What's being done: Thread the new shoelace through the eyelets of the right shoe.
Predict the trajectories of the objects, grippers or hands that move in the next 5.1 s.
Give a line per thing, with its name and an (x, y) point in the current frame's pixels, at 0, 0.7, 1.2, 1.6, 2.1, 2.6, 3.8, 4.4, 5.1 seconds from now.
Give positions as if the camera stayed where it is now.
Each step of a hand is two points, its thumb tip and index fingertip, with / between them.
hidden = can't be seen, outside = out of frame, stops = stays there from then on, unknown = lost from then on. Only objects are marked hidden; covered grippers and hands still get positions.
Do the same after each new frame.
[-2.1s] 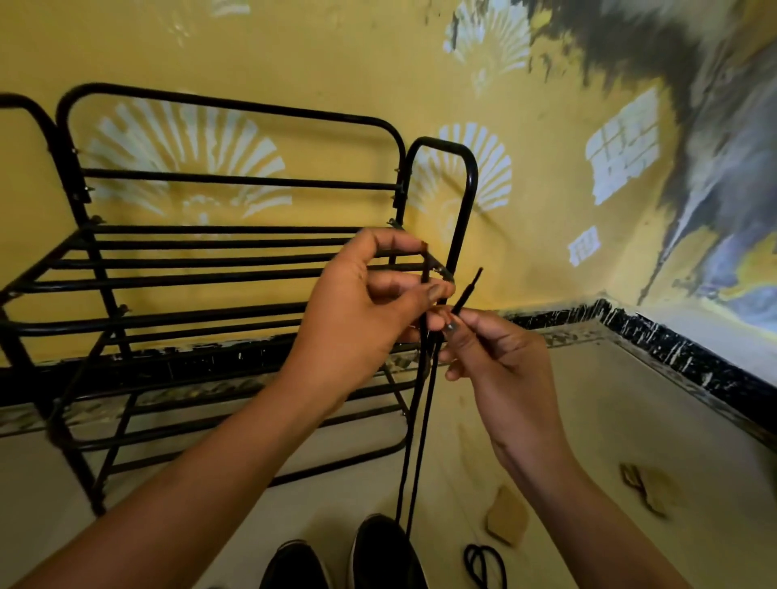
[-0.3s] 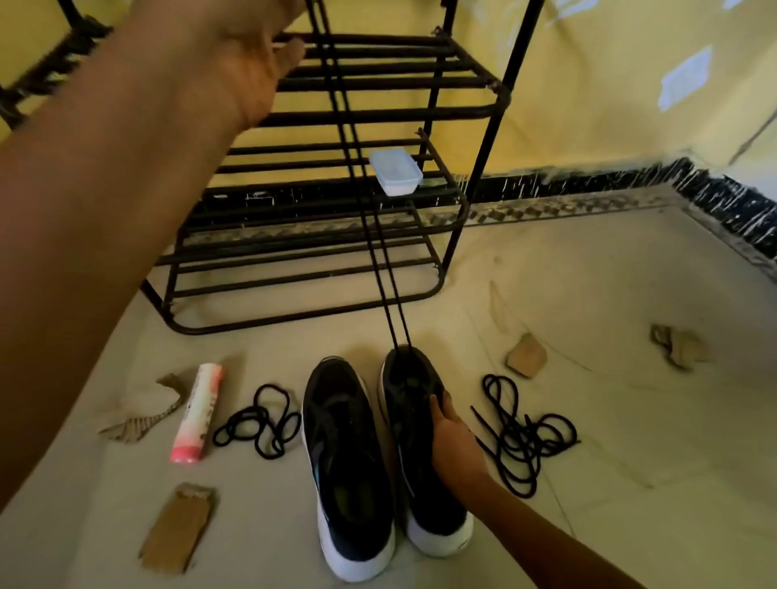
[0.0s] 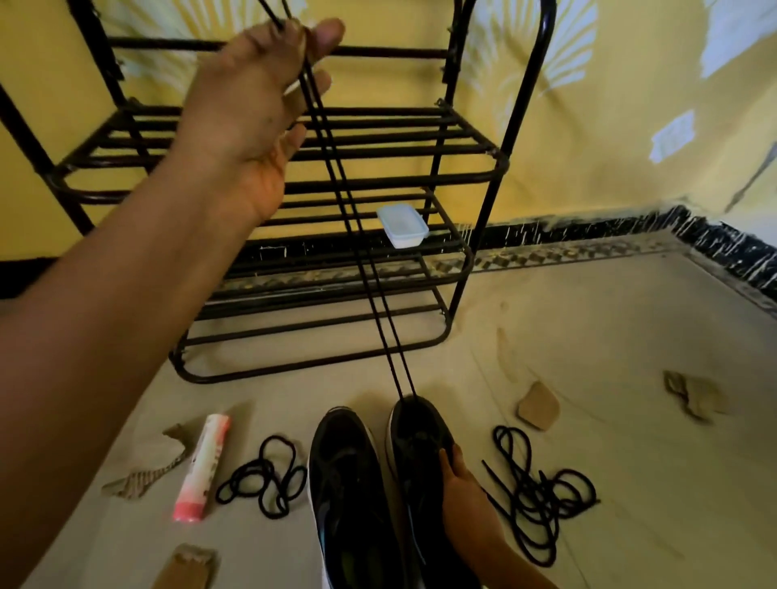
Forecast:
black shoelace: hidden (433, 241) (420, 433) (455, 424) (468, 445) (456, 428) (422, 438) stops

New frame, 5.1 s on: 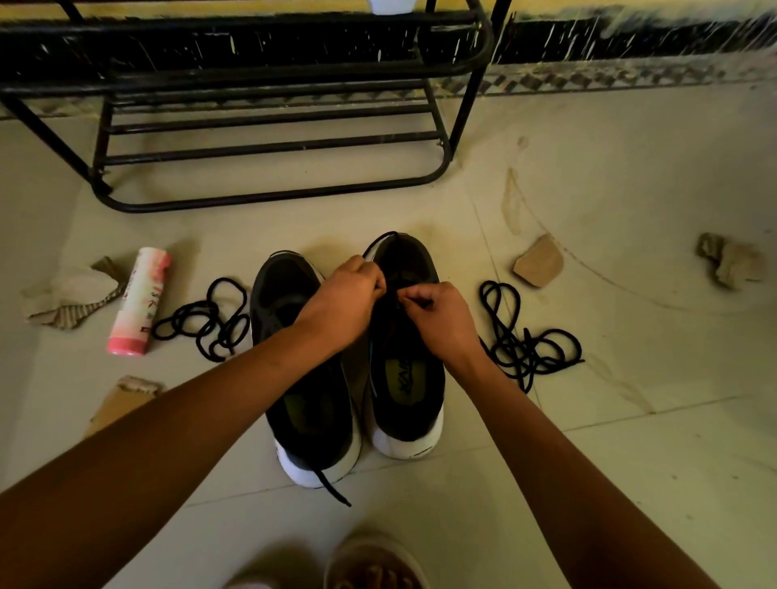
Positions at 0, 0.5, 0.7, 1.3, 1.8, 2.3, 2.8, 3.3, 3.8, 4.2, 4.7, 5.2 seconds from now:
black shoelace: (391, 291) (393, 294) (395, 291) (408, 293) (451, 308) (404, 314) (414, 325) (393, 327) (413, 394) (404, 349) (400, 348) (395, 337)
left hand: (376, 287)/(381, 281) (386, 294)/(389, 289) (397, 293)/(378, 278) (413, 330)/(389, 338) (399, 326)/(380, 336) (400, 314)/(378, 344) (397, 309)/(380, 339) (384, 306)/(376, 319) (400, 388)/(421, 382) (388, 307)/(389, 311) (410, 294)/(392, 285) (393, 305)/(402, 291)
right hand: (403, 298)/(390, 291) (398, 301)/(391, 296) (403, 301)/(396, 302) (443, 286)/(436, 287) (737, 286)/(721, 296) (410, 299)/(404, 283) (433, 326)/(442, 320) (406, 342)/(410, 339) (412, 344)/(401, 363) (400, 336)/(413, 327) (393, 353)/(420, 346) (406, 352)/(386, 322)

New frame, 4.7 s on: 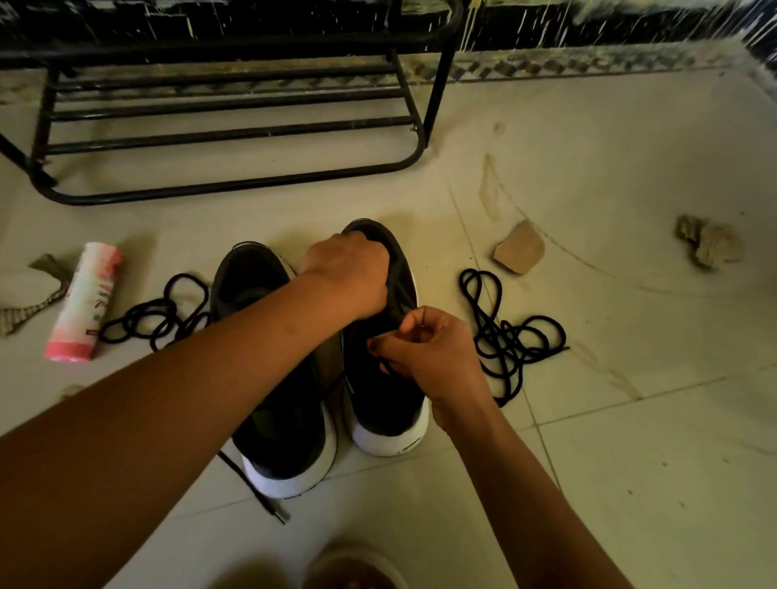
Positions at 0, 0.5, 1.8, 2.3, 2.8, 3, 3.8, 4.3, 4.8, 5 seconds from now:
black shoelace: (374, 340) (369, 329) (365, 326) (357, 309) (359, 306) (360, 306) (354, 305) (400, 265) (393, 237) (401, 257)
left hand: (384, 283)/(365, 274) (366, 296)/(377, 280) (346, 289)/(339, 269) (342, 285)/(326, 262) (350, 282)/(329, 266) (353, 284)/(331, 263) (345, 282)/(325, 267) (335, 281)/(317, 269) (375, 269)/(370, 259) (356, 281)/(368, 265)
right hand: (366, 346)/(395, 336) (381, 345)/(358, 313) (370, 329)/(367, 330) (357, 290)/(368, 274) (374, 276)/(379, 274) (378, 281)/(384, 268) (356, 283)/(373, 287) (471, 210)/(487, 204) (537, 146)/(532, 102) (561, 160)/(550, 140)

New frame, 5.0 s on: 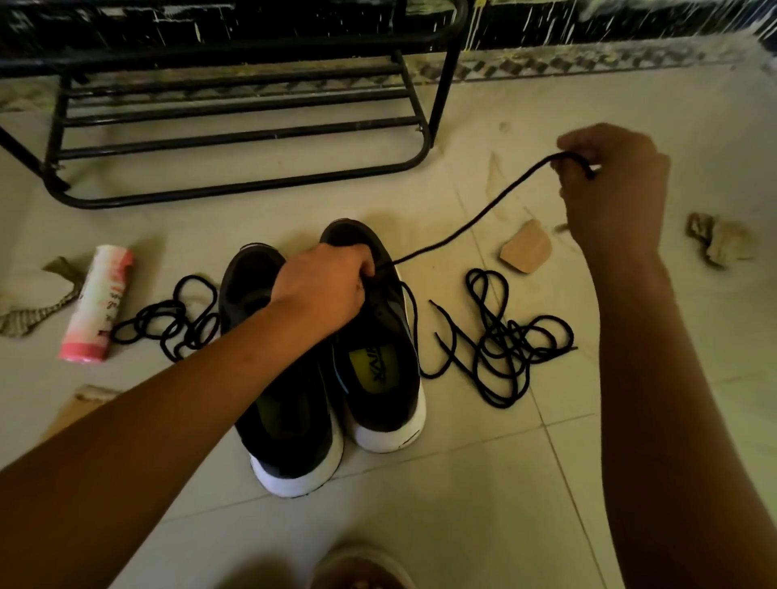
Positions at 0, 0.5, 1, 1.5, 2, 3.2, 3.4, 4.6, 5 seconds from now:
black shoelace: (407, 257) (408, 262) (407, 268) (405, 252) (395, 274) (383, 274) (383, 264) (369, 282) (308, 353)
left hand: (361, 282)/(374, 266) (384, 302)/(385, 305) (393, 210)/(415, 181) (369, 196)/(395, 180) (362, 280)/(358, 280) (360, 270)/(365, 274) (346, 260)/(350, 264) (361, 280)/(359, 286) (304, 403)/(300, 409)
right hand: (568, 158)/(556, 138) (509, 189)/(493, 225) (407, 232)/(397, 235) (415, 281)/(414, 285) (399, 266)/(405, 257) (378, 297)/(387, 258) (380, 332)/(394, 291) (395, 327)/(400, 300) (396, 331)/(400, 298)

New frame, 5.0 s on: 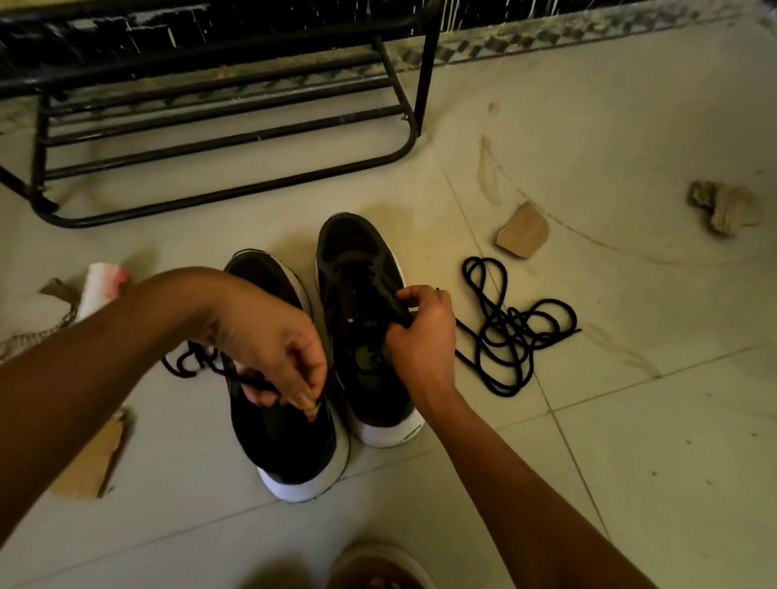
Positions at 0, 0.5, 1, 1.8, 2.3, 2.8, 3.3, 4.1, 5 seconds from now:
black shoelace: (303, 358) (342, 334) (368, 336) (363, 318) (363, 303) (338, 251) (326, 213) (379, 251) (372, 283)
left hand: (304, 409)/(300, 416) (346, 328)/(349, 333) (348, 298)/(353, 282) (340, 300)/(357, 274) (351, 275)/(356, 271) (335, 175)/(348, 172) (308, 112)/(322, 105) (345, 214)/(336, 147) (364, 292)/(360, 276)
right hand: (394, 327)/(396, 294) (384, 327)/(394, 292) (371, 369)/(379, 353) (381, 357)/(383, 361) (387, 322)/(396, 327) (375, 324)/(383, 297) (341, 291)/(336, 294) (386, 280)/(386, 271) (376, 282)/(388, 270)

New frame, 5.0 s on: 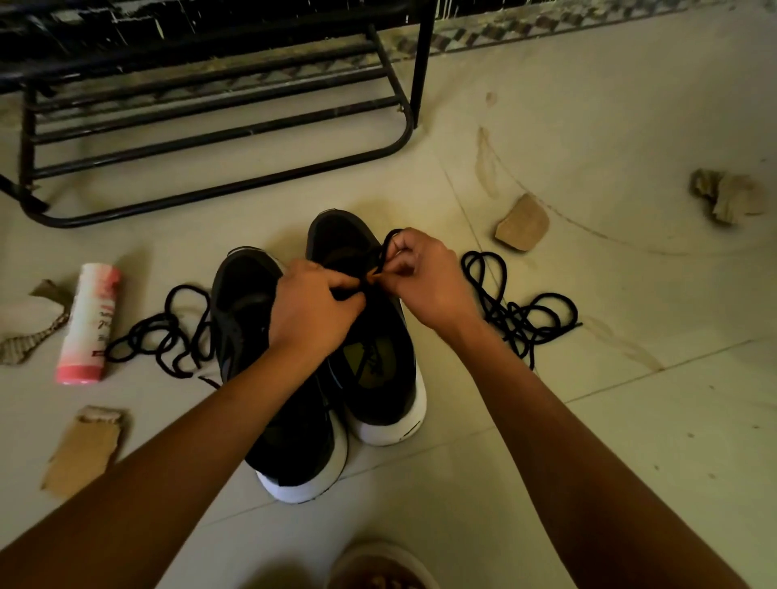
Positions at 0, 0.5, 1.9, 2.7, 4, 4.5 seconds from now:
black shoelace: (369, 279) (367, 274) (373, 287) (370, 291) (367, 285) (347, 277)
left hand: (361, 289)/(357, 273) (348, 277)/(353, 277) (385, 298)/(359, 267) (372, 294)/(370, 278) (365, 272)/(368, 292) (349, 255)/(349, 283)
right hand: (372, 278)/(385, 266) (376, 336)/(383, 271) (398, 327)/(390, 281) (397, 326)/(389, 281) (391, 327)/(384, 287) (385, 324)/(385, 288)

